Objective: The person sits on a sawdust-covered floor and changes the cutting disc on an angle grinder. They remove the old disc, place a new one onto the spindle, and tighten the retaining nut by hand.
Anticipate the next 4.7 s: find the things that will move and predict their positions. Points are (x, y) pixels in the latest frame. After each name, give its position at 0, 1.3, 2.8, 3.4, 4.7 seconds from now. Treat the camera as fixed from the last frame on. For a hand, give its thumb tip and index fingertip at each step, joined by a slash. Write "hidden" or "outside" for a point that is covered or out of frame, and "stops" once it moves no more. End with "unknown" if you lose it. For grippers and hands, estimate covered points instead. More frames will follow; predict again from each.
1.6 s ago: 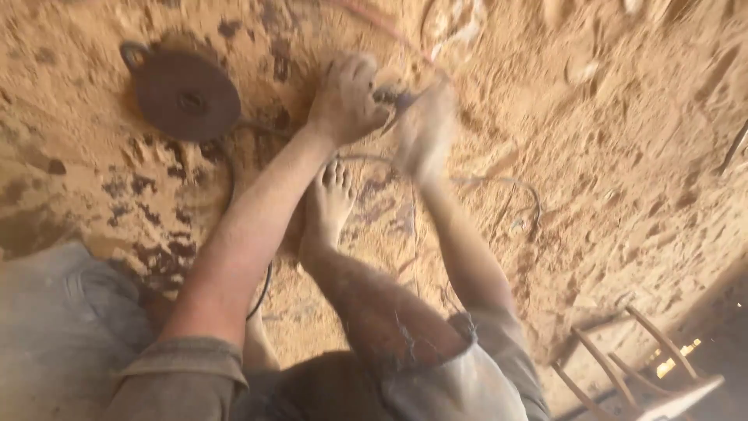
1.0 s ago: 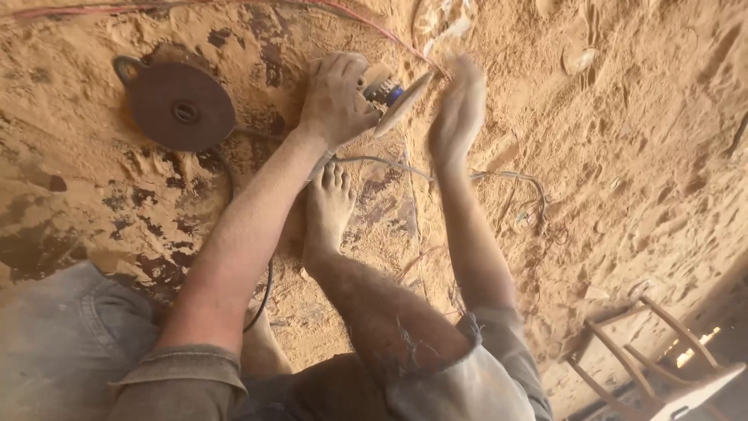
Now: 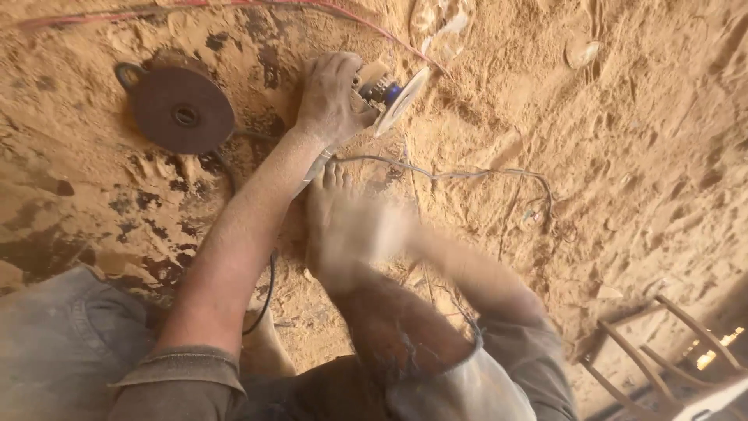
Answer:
angle grinder with blue backing pad: (351, 110) (311, 117) (294, 115) stops
worn pale sanding disc: (403, 102) (369, 140) stops
dark maroon sanding disc: (182, 110) (182, 110) (223, 186) (256, 179) (268, 232)
left hand: (378, 111)/(358, 65) (325, 122)/(286, 67) (223, 156)/(208, 125) (256, 164)/(241, 127) (271, 225)/(281, 179)
right hand: (365, 152)/(361, 145) (367, 145)/(379, 142) (278, 196)/(270, 179) (282, 180)/(282, 142) (343, 212)/(329, 160)

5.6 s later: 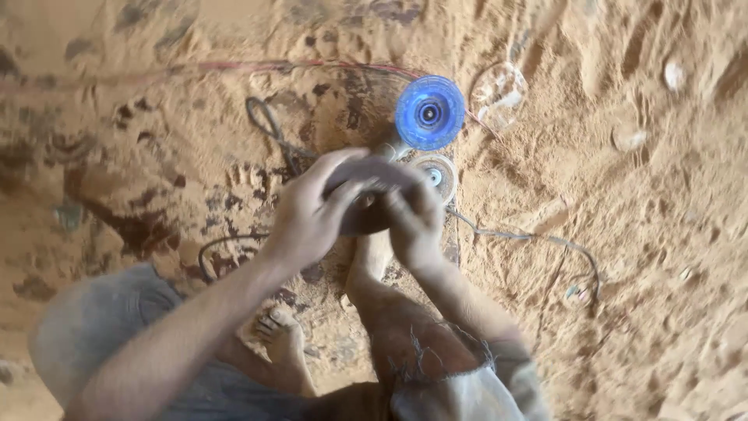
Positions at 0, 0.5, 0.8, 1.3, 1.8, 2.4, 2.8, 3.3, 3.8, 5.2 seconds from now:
dark maroon sanding disc: (369, 195) (374, 218) (357, 201) (345, 193) (366, 195) (359, 189) (382, 160) (433, 112) stops
metal retaining nut: (435, 177) (435, 177) (435, 177) (435, 177) (435, 177) (435, 177) (435, 177) (435, 177) (435, 177) (434, 113)
left hand: (360, 185)/(364, 157) (351, 213)/(359, 194) (340, 182)/(349, 167) (346, 166)/(352, 144) (344, 186)/(356, 165) (355, 163)/(362, 142) (348, 157)/(343, 137) (409, 95)/(406, 79) (408, 99)/(401, 83) (415, 141)/(418, 95)
right hand: (382, 196)/(385, 172) (399, 214)/(388, 186) (366, 194)/(369, 160) (364, 182)/(369, 161) (380, 189)/(374, 156) (379, 182)/(385, 151) (413, 170)/(410, 153) (452, 126)/(470, 114) (460, 133)/(467, 127) (434, 125)/(437, 120)

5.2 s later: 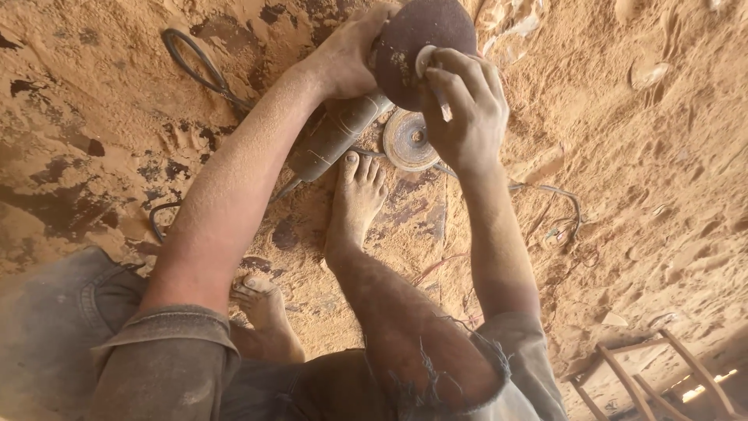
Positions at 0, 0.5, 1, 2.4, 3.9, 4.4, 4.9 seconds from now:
left hand: (401, 89)/(405, 22) (394, 82)/(400, 13) (394, 89)/(390, 18) (387, 88)/(396, 39) (362, 75)/(386, 48) (370, 82)/(383, 50) (392, 89)/(387, 62)
right hand: (427, 74)/(431, 68) (420, 71)/(426, 44) (419, 68)/(421, 65) (412, 78)/(442, 55) (433, 75)/(434, 56) (434, 66)/(443, 61) (426, 64)/(441, 75)

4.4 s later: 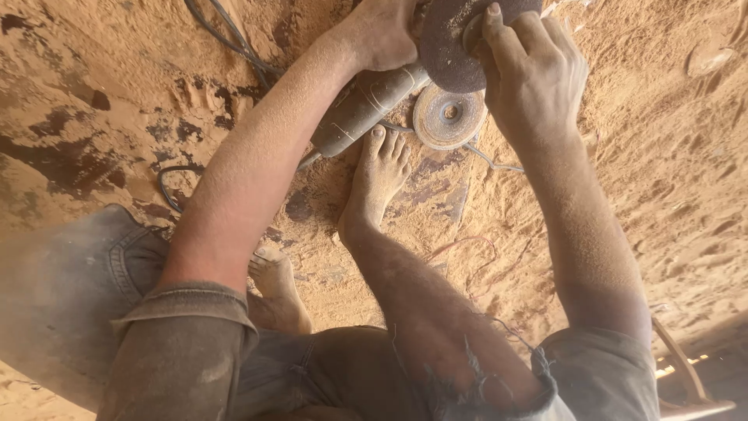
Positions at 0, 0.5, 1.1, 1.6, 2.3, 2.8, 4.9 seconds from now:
angle grinder with blue backing pad: (383, 87) (386, 86) (391, 88) (401, 85) (402, 83) (402, 79) (407, 79)
dark maroon sanding disc: (470, 35) (480, 29) (458, 40) (490, 26) (498, 16) (492, 14) (499, 18)
metal retaining nut: (478, 35) (486, 28) (492, 29) (496, 29) hidden hidden (503, 25)
left hand: (404, 46)/(422, 10) (428, 58)/(425, 25) (426, 52)/outside (460, 54)/(456, 10) (468, 51)/outside (468, 45)/outside (443, 43)/(450, 2)
right hand: (486, 37)/(497, 32) (476, 33)/(490, 47) (472, 10)/(479, 4) (501, 27)/(496, 38) (494, 38)/(500, 31) (480, 24)/(480, 19) (493, 23)/outside

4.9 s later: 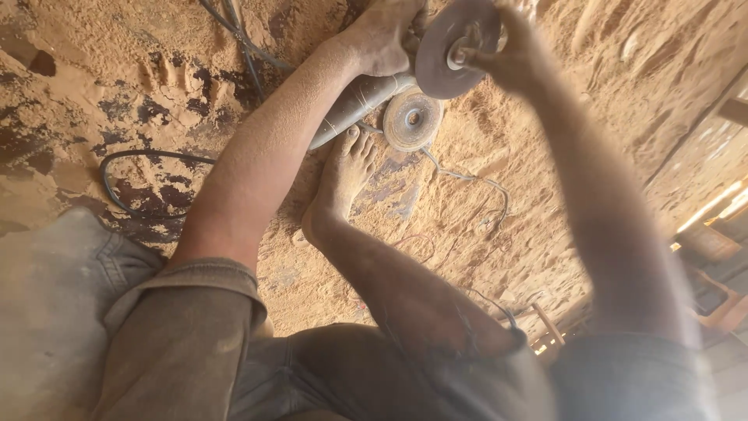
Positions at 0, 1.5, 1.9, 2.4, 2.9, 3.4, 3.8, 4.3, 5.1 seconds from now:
angle grinder with blue backing pad: (376, 89) (375, 91) (376, 91) (373, 91) (366, 90) (361, 91) (355, 90) stops
dark maroon sanding disc: (457, 49) (457, 56) (454, 58) (459, 48) (451, 50) (434, 52) (429, 57) stops
metal retaining nut: (460, 55) hidden (459, 59) (465, 53) (455, 52) (444, 58) stops
left hand: (409, 62)/(418, 29) (408, 63)/(421, 23) (411, 63)/(430, 11) (438, 40)/(421, 26) (421, 71)/(412, 26) (417, 68)/(407, 20) (413, 72)/(403, 21) (410, 77)/(408, 23) (410, 75)/(409, 34)

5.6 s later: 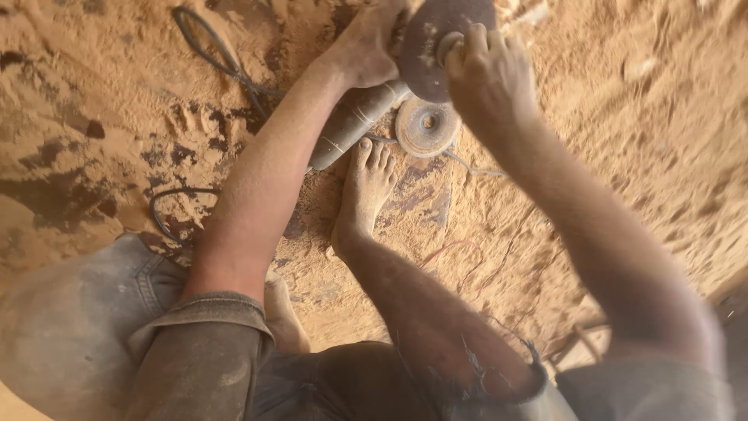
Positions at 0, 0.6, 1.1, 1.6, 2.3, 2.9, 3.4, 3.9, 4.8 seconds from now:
angle grinder with blue backing pad: (368, 103) (377, 100) (380, 99) (386, 97) (385, 92) (385, 97) (381, 103) (379, 108) (378, 115)
dark maroon sanding disc: (444, 47) (455, 40) (460, 38) (465, 35) (458, 39) (454, 64) (442, 82) (437, 84) (448, 94)
metal retaining nut: (450, 49) (463, 45) (467, 44) (472, 40) (461, 42) (455, 70) (454, 90) (454, 93) (455, 100)
left hand: (426, 79)/(420, 15) (433, 56)/(417, 15) (439, 65)/(416, 24) (431, 63)/(426, 21) (426, 54)/(421, 15) (435, 85)/(419, 24) (420, 90)/(417, 40) (438, 89)/(414, 52) (441, 96)/(424, 58)
right hand: (463, 62)/(467, 45) (460, 40)/(466, 58) (464, 51)/(471, 53) (478, 35)/(472, 27) (473, 101)/(468, 43) (453, 65)/(502, 22) (425, 111)/(471, 31) (426, 106)/(468, 36) (412, 111)/(489, 48)

